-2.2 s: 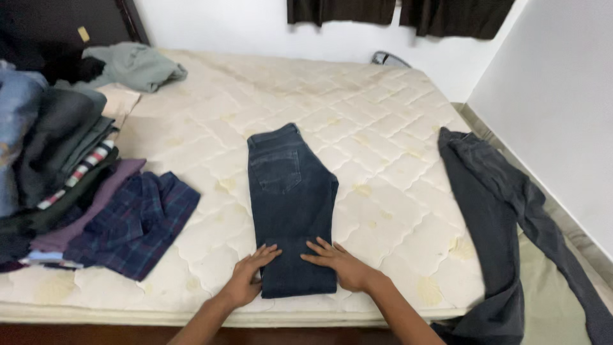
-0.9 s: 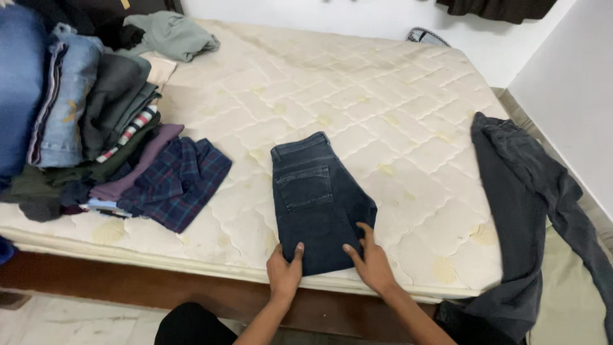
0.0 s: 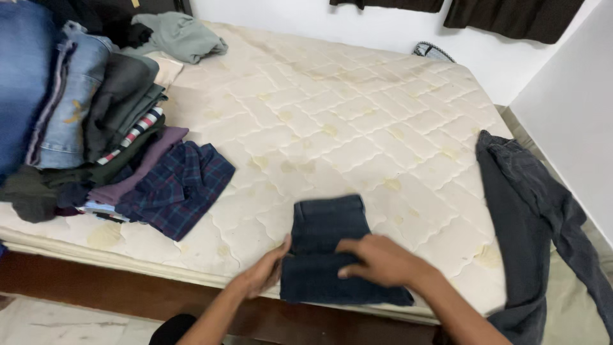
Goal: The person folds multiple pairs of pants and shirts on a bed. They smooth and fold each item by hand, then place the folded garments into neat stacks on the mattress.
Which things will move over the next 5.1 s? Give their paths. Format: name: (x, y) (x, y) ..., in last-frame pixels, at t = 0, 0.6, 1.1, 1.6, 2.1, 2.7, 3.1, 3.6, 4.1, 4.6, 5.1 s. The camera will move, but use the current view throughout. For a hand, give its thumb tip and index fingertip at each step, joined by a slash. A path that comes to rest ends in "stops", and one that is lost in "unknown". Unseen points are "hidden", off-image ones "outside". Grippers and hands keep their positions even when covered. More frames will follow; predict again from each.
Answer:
dark blue jeans: (332, 251) (341, 257) (352, 271) (329, 282) (252, 201) (268, 167) (213, 193) (225, 196) (193, 189) stops
navy plaid garment: (182, 189) (182, 189) (182, 189) (182, 189) (182, 189) (198, 199) hidden hidden hidden hidden hidden
dark gray jogger pants: (529, 206) (529, 206) (529, 206) (529, 206) (529, 206) (529, 206) (529, 206) (529, 206) (529, 206) (536, 208) (495, 254)
left hand: (288, 237)/(306, 247) (310, 244)/(295, 251) (314, 252)/(293, 251) (296, 236)/(261, 221) (180, 205)/(148, 195) (216, 221)/(218, 216) (119, 200)/(108, 213) (190, 218)/(174, 188) (294, 221)/(295, 194) (363, 259)/(360, 231) (410, 266)/(404, 225)
right hand: (344, 276)/(342, 254) (326, 220)/(339, 217) (330, 256)/(336, 237) (326, 267)/(338, 240) (245, 199)/(262, 183) (253, 168)/(258, 164) (203, 186)/(233, 176) (226, 199)/(254, 188) (433, 244)/(450, 229) (473, 248)/(482, 250) (389, 297)/(386, 293)

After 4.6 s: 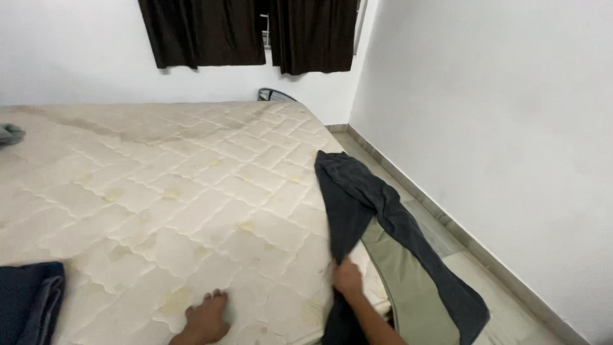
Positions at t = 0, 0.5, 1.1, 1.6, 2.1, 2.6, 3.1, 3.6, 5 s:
dark gray jogger pants: (364, 211) (331, 269) (285, 313) outside outside (186, 311) (168, 304) (172, 316) outside
left hand: (229, 324)/(224, 293) (267, 313)/(253, 273) outside outside/(158, 344) outside (114, 299)/(86, 291) outside/(135, 332) outside outside
right hand: (335, 263)/(343, 260) outside (298, 317)/(301, 285) outside (256, 328)/(260, 326) (294, 228)/(301, 225) (276, 305)/(290, 297) (291, 300)/(300, 296) outside

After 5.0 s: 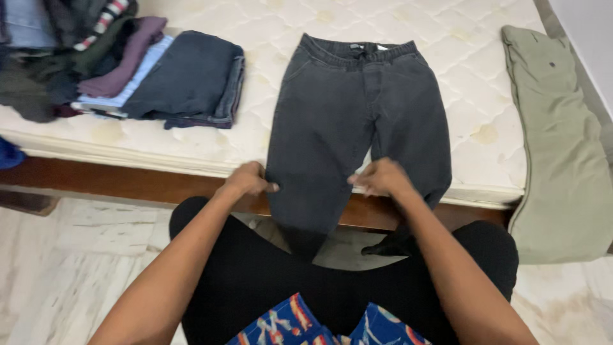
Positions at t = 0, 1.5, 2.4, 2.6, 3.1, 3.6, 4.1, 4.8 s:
dark gray jogger pants: (354, 134) (372, 123) (367, 129) (367, 129) (367, 129) (373, 123) (382, 96) (330, 116)
left hand: (277, 190)/(261, 182) (390, 171)/(381, 174) (351, 155)/(346, 158) (285, 114)/(262, 108) (287, 144)/(263, 122) (328, 132)/(306, 88) (305, 114)/(298, 97) (293, 99)/(294, 106)
right hand: (350, 182)/(362, 183) (436, 200)/(443, 166) (463, 160)/(465, 153) (396, 156)/(388, 163) (373, 138)/(382, 145) (428, 103)/(429, 116) (449, 55)/(465, 52) (312, 135)/(322, 112)

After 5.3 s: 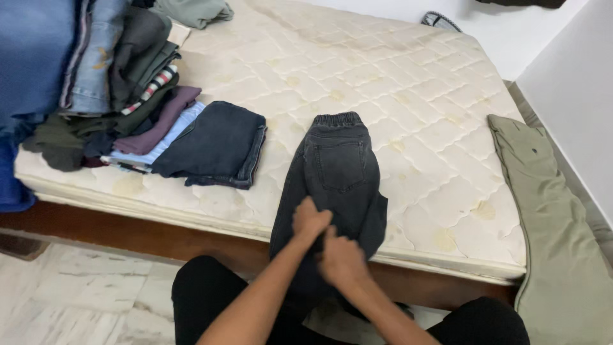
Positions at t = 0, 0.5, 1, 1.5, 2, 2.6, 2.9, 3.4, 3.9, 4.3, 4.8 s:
dark gray jogger pants: (333, 206) (324, 217) (336, 197) (358, 150) (346, 150) (336, 172) (329, 187) (327, 201) (326, 199) (343, 220) (336, 239)
left hand: (331, 209)/(312, 200) (285, 258)/(280, 243) (282, 190)/(279, 183) (335, 117)/(327, 113) (307, 138)/(306, 149) (302, 176)/(302, 172) (302, 210)/(297, 213) (308, 251)/(306, 249) (307, 275)/(291, 260) (334, 259)/(316, 231) (330, 330)/(315, 277)
right hand: (322, 257)/(335, 237) (335, 249)/(346, 242) (374, 187)/(392, 183) (383, 121)/(389, 120) (397, 142)/(393, 149) (355, 201)/(353, 211) (331, 232)/(336, 237) (322, 267)/(325, 253) (326, 282)/(326, 254) (363, 271)/(367, 228) (363, 327)/(362, 296)

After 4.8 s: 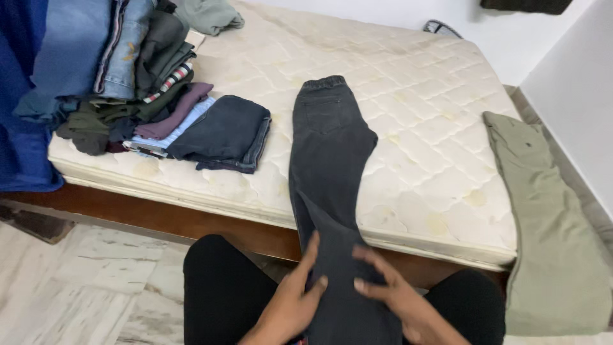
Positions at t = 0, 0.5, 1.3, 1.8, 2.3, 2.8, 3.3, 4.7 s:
dark gray jogger pants: (330, 192) (329, 167) (331, 139) (328, 147) (335, 153) (332, 159) (333, 156) (327, 158)
left hand: (325, 281)/(312, 235) (281, 221)/(292, 214) (292, 195)/(303, 155) (284, 190)/(313, 172) (304, 203)/(316, 178) (300, 183)/(300, 200) (291, 181)/(303, 151) (283, 182)/(307, 160)
right hand: (356, 281)/(357, 257) (367, 245)/(354, 230) (319, 224)/(322, 193) (355, 202)/(334, 182) (354, 198)/(348, 183) (360, 185)/(362, 201) (381, 192)/(359, 163) (371, 179)/(348, 160)

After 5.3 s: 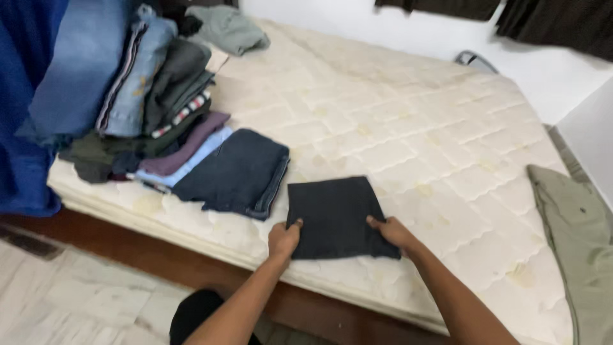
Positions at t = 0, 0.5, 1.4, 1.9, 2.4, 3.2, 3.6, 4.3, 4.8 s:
dark gray jogger pants: (337, 218) (336, 215) (245, 148) (259, 153) stops
olive green trousers: (579, 244) (579, 244) (579, 244) (579, 244) (579, 244) (600, 284) (545, 295) (540, 313) (532, 310)
left hand: (300, 219)/(298, 227) (304, 212)/(290, 215) (221, 174)/(222, 176) (233, 163)/(193, 158) (379, 226)/(372, 198) (478, 233)/(449, 230) (444, 264)/(436, 252) (444, 250)/(433, 254) (467, 284)/(474, 275)
right hand: (369, 218)/(373, 230) (357, 214)/(371, 214) (225, 182)/(228, 148) (295, 189)/(293, 158) (533, 280)/(567, 260) (479, 283)/(473, 276) (473, 268)/(471, 271) (448, 241)/(439, 234) (462, 249)/(490, 253)

